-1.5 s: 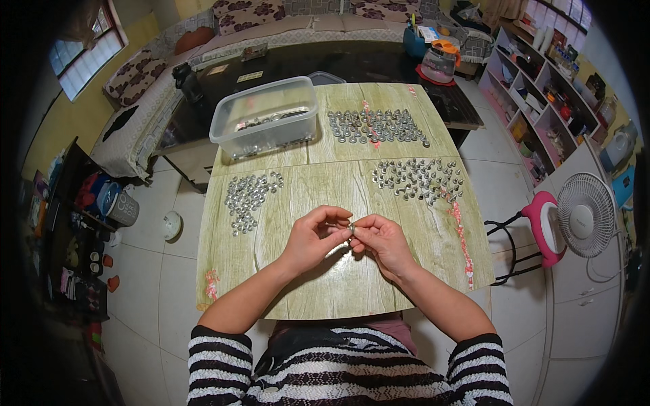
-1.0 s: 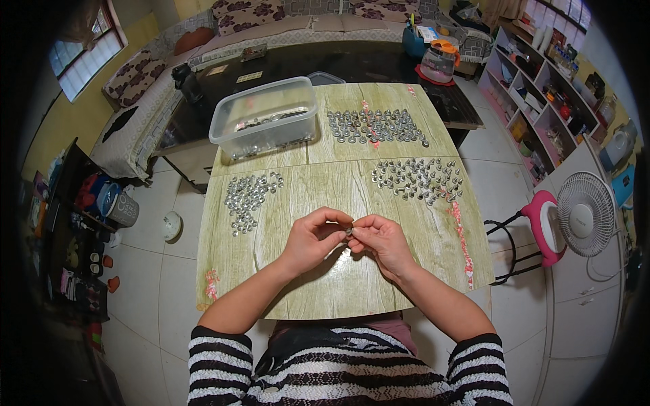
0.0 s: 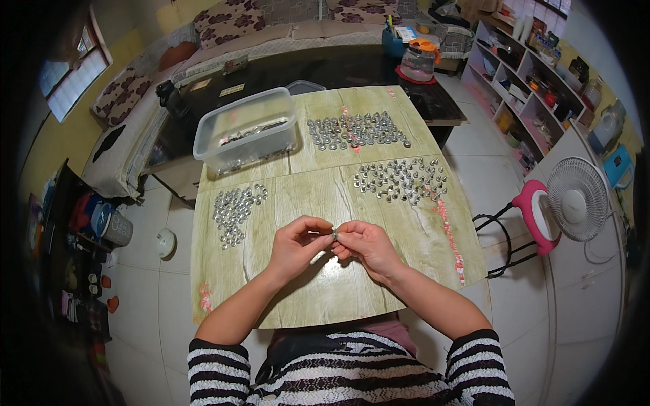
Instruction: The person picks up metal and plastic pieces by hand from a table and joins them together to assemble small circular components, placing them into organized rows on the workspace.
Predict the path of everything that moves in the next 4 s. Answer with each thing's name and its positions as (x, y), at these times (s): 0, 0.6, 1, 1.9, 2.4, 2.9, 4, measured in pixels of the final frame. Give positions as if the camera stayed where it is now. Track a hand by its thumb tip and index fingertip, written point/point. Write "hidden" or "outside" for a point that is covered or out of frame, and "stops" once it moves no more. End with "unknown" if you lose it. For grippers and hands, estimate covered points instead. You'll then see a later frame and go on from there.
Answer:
metal bolt assembly with washer and nut: (334, 234) (335, 233) (335, 234) (363, 162) (397, 140) stops
left hand: (330, 241)/(328, 227) (328, 240)/(328, 230) (330, 240)/(329, 230) (360, 165)/(360, 155) (392, 141)/(395, 134) (394, 145)/(397, 137) (287, 232)/(286, 224)
right hand: (342, 233)/(337, 234) (343, 230)/(338, 234) (342, 232)/(335, 237) (339, 234)/(330, 237) (331, 244)/(324, 244) (330, 244)/(323, 244) (401, 216)/(401, 210)

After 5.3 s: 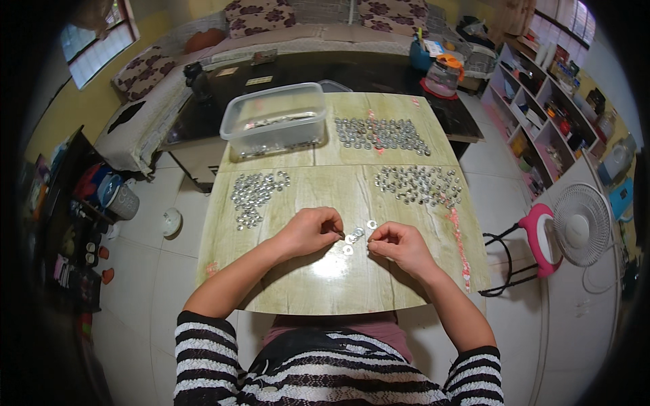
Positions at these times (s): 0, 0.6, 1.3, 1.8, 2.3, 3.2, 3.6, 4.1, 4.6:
short metal bolt: (369, 246) (347, 234) stops
small silver nut: hidden hidden hidden hidden (295, 186) (346, 229) stops
left hand: (337, 236)/(337, 229) (341, 229)/(342, 224) (342, 231)/(345, 223) (283, 188)/(286, 178) (296, 191)/(294, 185) (341, 232)/(342, 225) (341, 232)/(342, 226) (341, 230)/(342, 220) (343, 232)/(344, 220)
right hand: (372, 245)/(373, 242) (351, 235)/(352, 229) (353, 231)/(354, 225) unknown

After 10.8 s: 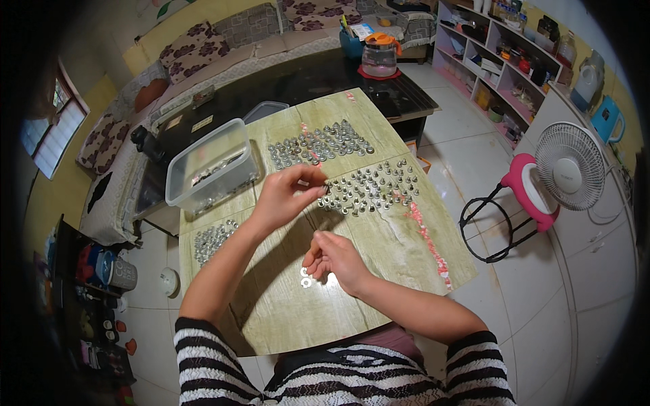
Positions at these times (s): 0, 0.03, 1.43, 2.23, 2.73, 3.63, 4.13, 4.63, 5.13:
short metal bolt: (326, 186) (329, 181) (351, 156) stops
flat metal washer: (326, 186) (329, 181) (351, 156) stops
small silver nut: (326, 186) (330, 181) (351, 155) stops
short metal bolt: hidden hidden hidden (415, 197) (421, 189) (354, 259) (318, 291) (304, 289) (297, 284)
left hand: (323, 191)/(322, 178) (328, 184)/(327, 172) (340, 162)/(342, 152) (277, 274)/(276, 265) unknown
right hand: (322, 231)/(315, 251) (320, 233)/(313, 253) (306, 248)/(305, 265) (325, 264)/(325, 261) (424, 195)/(427, 188) (364, 255)/(366, 251) (330, 282)/(330, 277) (319, 285)/(319, 277) (312, 277)/(314, 271)

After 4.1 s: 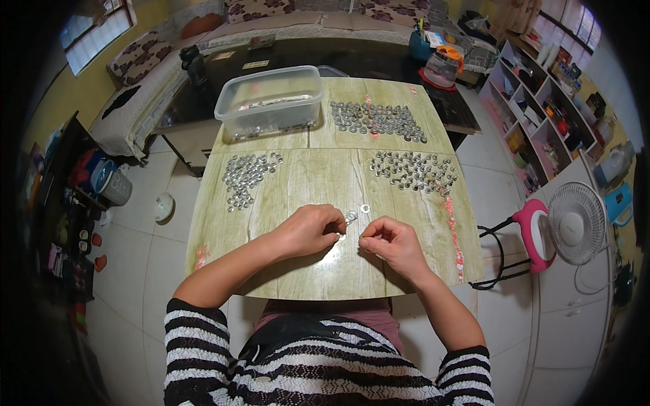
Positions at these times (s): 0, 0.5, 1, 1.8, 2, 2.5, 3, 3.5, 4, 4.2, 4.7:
short metal bolt: (360, 243) (347, 237) (342, 229) (351, 231) (348, 226) (342, 231) stops
flat metal washer: (340, 235) (345, 231) (344, 228) (352, 230) (349, 227) (342, 233) stops
small silver nut: hidden hidden hidden (302, 174) (332, 211) (340, 233) stops
left hand: (335, 237)/(339, 230) (339, 234)/(339, 228) (338, 231)/(342, 223) (298, 173)/(298, 168) (325, 214)/(327, 207) (335, 234)/(338, 227) (334, 237)/(338, 226) (336, 237)/(338, 224) (332, 235)/(335, 215) stops
right hand: (363, 241)/(365, 236) (352, 240)/(354, 233) (349, 231)/(351, 226) (360, 233)/(360, 228) (356, 231)/(356, 226) (348, 236)/(348, 228) stops

